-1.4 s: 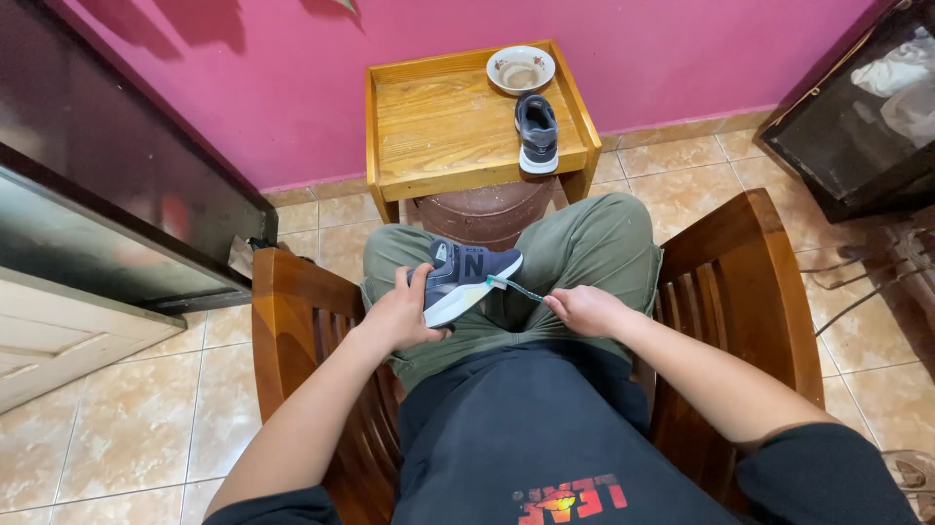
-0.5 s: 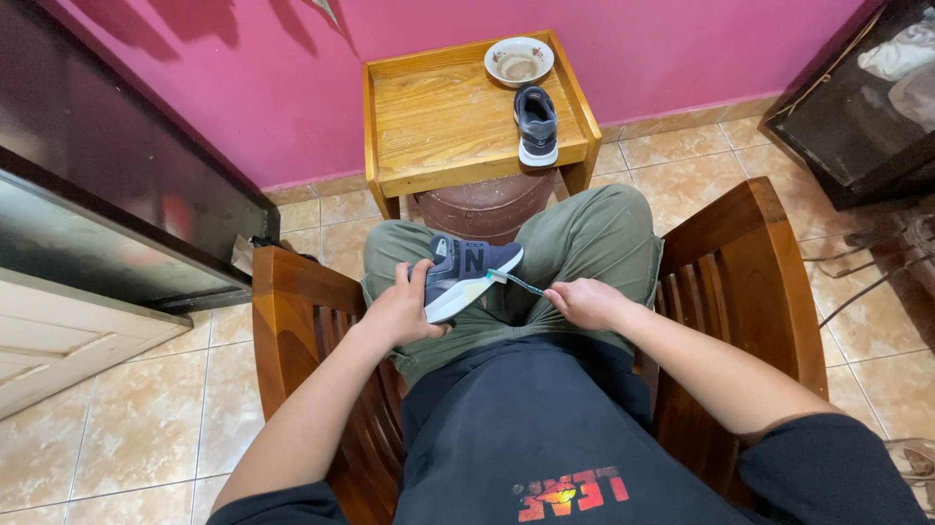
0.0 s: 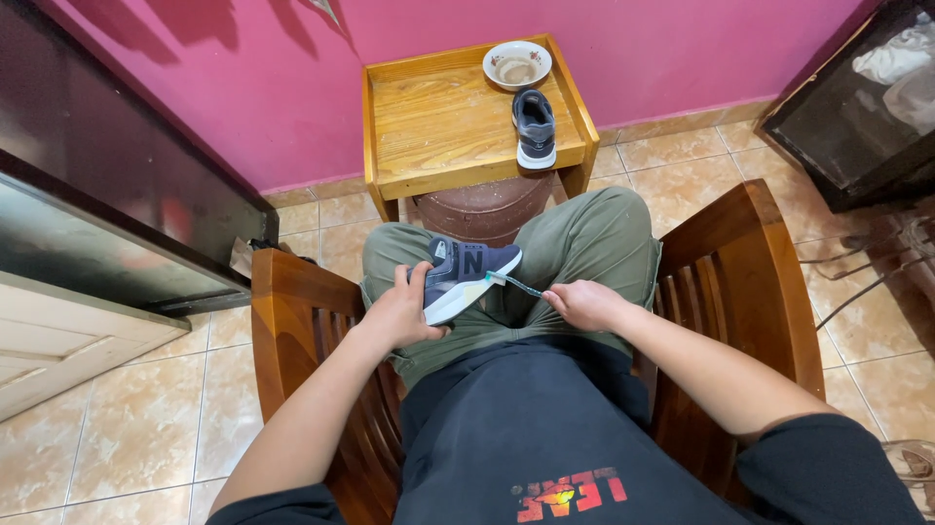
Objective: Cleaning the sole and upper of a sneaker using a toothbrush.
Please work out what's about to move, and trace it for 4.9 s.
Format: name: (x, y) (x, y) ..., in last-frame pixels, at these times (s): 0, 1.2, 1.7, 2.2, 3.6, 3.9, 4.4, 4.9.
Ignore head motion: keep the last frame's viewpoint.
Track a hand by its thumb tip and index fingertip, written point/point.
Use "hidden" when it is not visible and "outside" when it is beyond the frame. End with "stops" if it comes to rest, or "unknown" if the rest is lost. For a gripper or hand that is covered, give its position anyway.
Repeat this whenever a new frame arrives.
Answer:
navy sneaker with white midsole: (467, 274) (491, 281) stops
teal toothbrush: (522, 286) (549, 267) (545, 276) (543, 274) (505, 311) (514, 300) (517, 312) (543, 271)
left hand: (445, 338)/(431, 271) (466, 348)/(451, 277) (470, 343)/(447, 272) stops
right hand: (545, 293)/(560, 307) (566, 282)/(571, 291) (571, 306)/(579, 313) (569, 307)/(575, 309) (535, 336)/(543, 327) (541, 327)/(547, 319) (543, 338)/(546, 337) (560, 301)/(573, 297)

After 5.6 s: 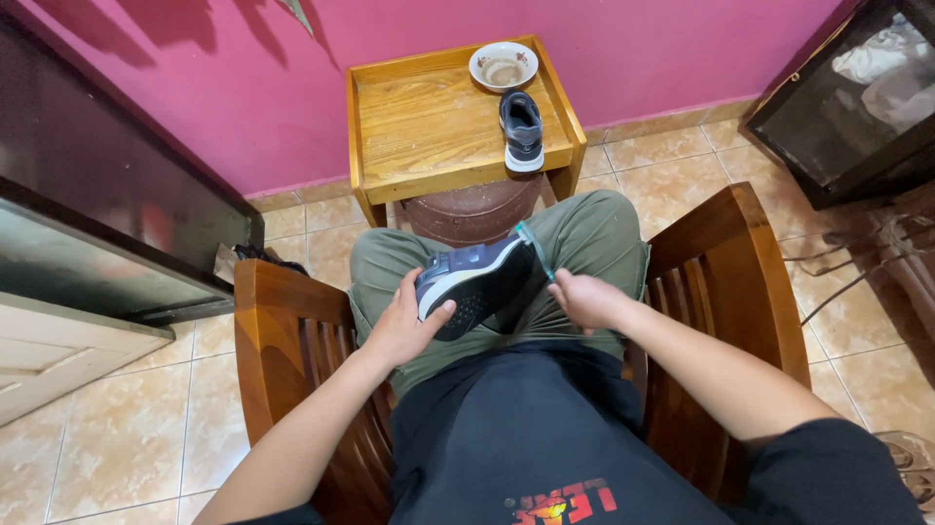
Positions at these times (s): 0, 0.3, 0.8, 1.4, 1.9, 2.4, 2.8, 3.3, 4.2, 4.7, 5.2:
navy sneaker with white midsole: (476, 284) (480, 287) (486, 300) (497, 317) (492, 315) (482, 284) (474, 274) (453, 215) (451, 267) stops
teal toothbrush: (541, 257) (535, 260) (519, 292) (535, 288) (552, 276) (531, 257) (519, 255) (506, 215) (477, 266) stops
left hand: (458, 301)/(420, 270) (449, 295)/(423, 286) (447, 299)/(432, 297) (473, 382)/(456, 302) (460, 370)/(452, 319) (436, 288)/(421, 267) (465, 317)/(420, 252) (452, 218)/(420, 180) (454, 305)/(409, 236) (459, 293)/(420, 257) (462, 301)/(428, 248)
right hand: (550, 295)/(562, 300) (550, 290)/(563, 292) (547, 313)/(560, 326) (555, 311)/(572, 317) (571, 296)/(585, 308) (552, 285)/(561, 294) (519, 289)/(526, 298) (513, 233)/(504, 271) (489, 289)/(485, 294) (486, 286)/(483, 297) (493, 283)/(499, 295)

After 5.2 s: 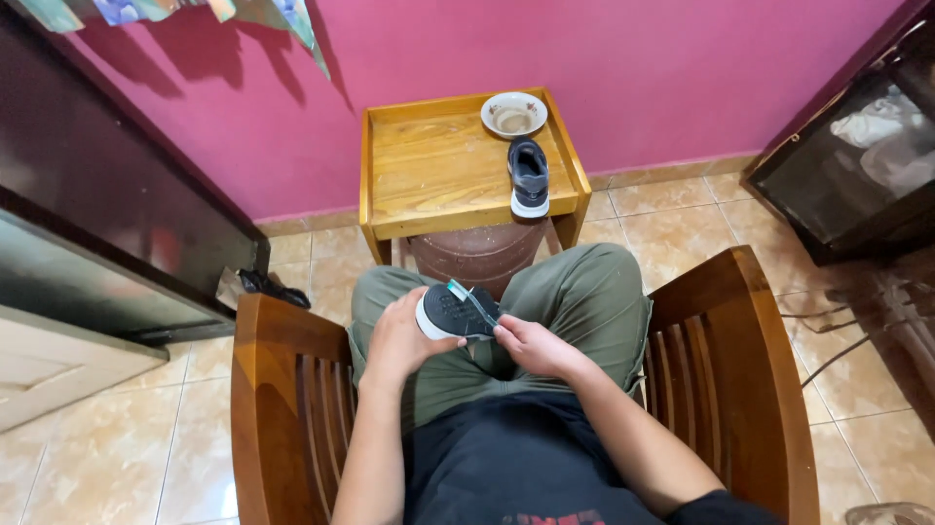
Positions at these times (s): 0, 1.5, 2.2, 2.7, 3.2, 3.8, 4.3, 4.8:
left hand: (463, 347)/(431, 292) (455, 328)/(414, 286) (444, 310)/(394, 290) (447, 313)/(398, 288) (453, 347)/(426, 281) (456, 352)/(433, 282) (450, 351)/(424, 284) (448, 349)/(423, 284)

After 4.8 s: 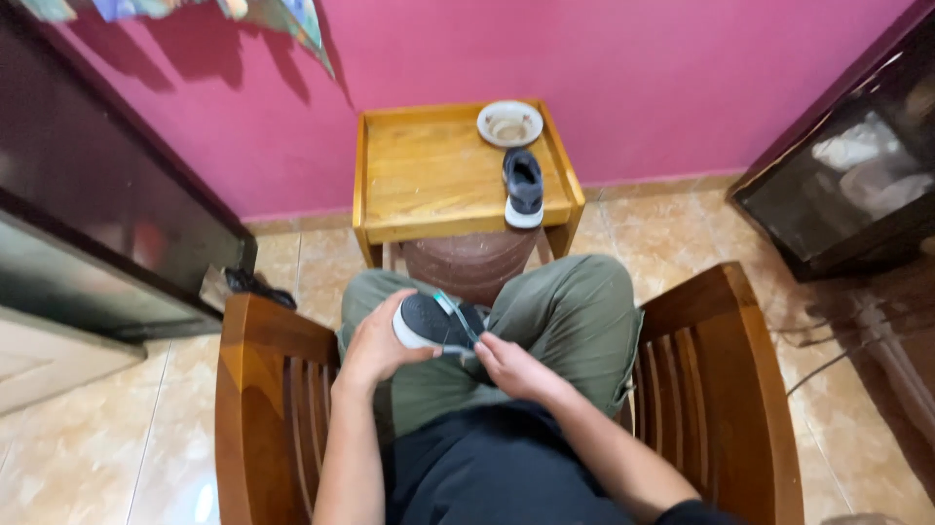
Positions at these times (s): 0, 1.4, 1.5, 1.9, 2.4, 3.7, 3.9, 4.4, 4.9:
teal toothbrush: (462, 319) (461, 320) (468, 317) (468, 318) (469, 319) (458, 318) (477, 321) (470, 316) (482, 316)
right hand: (474, 345)/(479, 356) (478, 347)/(484, 363) (482, 343)/(486, 354) (481, 342)/(485, 354) (483, 346)/(483, 361) (474, 349)/(477, 361) (488, 346)/(495, 357) (485, 342)/(493, 357) (496, 340)/(502, 353)

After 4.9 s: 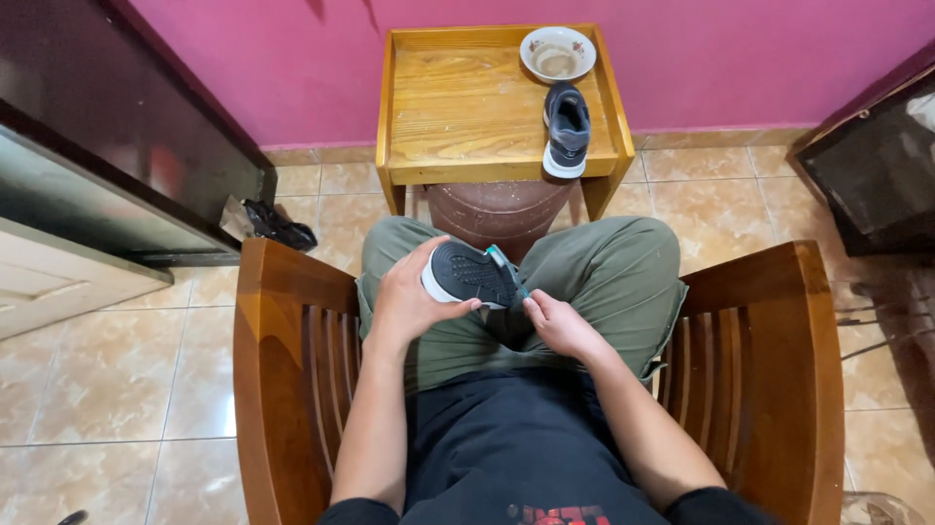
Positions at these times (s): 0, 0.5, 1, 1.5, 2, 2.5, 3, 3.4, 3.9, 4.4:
navy sneaker with white midsole: (470, 277) (459, 279) (462, 277) (462, 269) (479, 257) (484, 257) (487, 263) (485, 260) (477, 259) (471, 236)
teal toothbrush: (511, 274) (491, 282) (504, 283) (494, 275) (537, 239) (538, 240) (551, 233) (529, 253) (552, 232) (554, 234)
left hand: (479, 310)/(450, 237) (468, 308)/(438, 241) (466, 303)/(434, 239) (466, 293)/(430, 231) (490, 314)/(439, 244) (496, 321)/(448, 255) (495, 324)/(449, 254) (495, 326)/(447, 257) (477, 333)/(418, 256) (452, 298)/(381, 238)
right hand: (524, 301)/(529, 315) (515, 309)/(517, 330) (518, 308)/(524, 324) (517, 302)/(515, 318) (552, 272)/(551, 265) (556, 276)/(555, 268) (570, 265)/(568, 259) (554, 286)/(550, 280) (573, 267)/(568, 267) (567, 269)/(564, 268)

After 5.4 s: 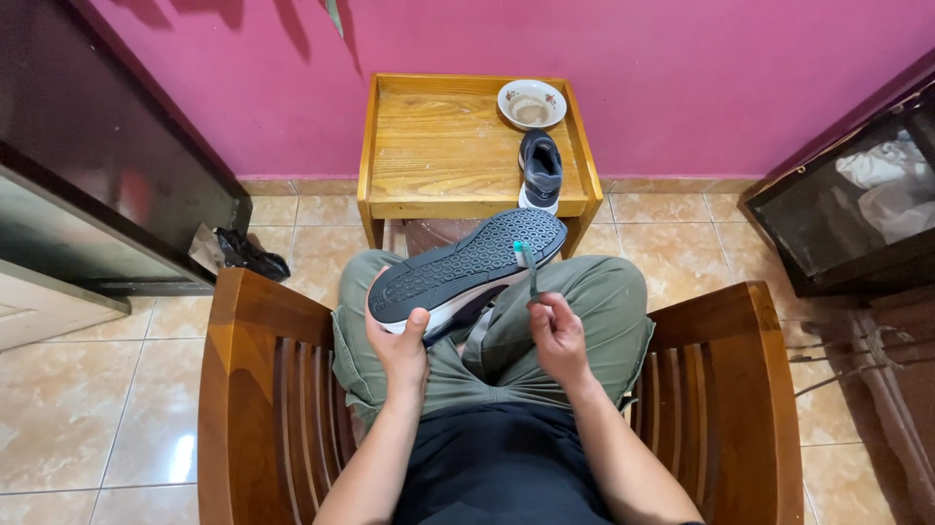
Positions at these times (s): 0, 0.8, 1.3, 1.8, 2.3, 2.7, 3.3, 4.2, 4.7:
navy sneaker with white midsole: (463, 271) (457, 261) (481, 273) (487, 276) (483, 273) (477, 269) (473, 267) stops
teal toothbrush: (530, 273) (546, 264) (513, 298) (565, 267) (522, 303) (524, 295) (511, 305) (549, 259) (495, 293)
left hand: (436, 302)/(383, 274) (403, 292)/(374, 276) (392, 290)/(414, 276) (385, 291)/(421, 280) (384, 290)/(421, 275) (382, 287)/(416, 273) (382, 288)/(414, 275) (396, 291)/(400, 284) (422, 296)/(400, 276)
right hand: (534, 304)/(528, 305) (547, 300)/(541, 296) (522, 311)/(524, 306) (558, 292)/(562, 282) (528, 313)/(528, 310) (535, 303)/(534, 307) (518, 315)/(519, 312) (555, 290)/(547, 293) (509, 316)/(506, 320)

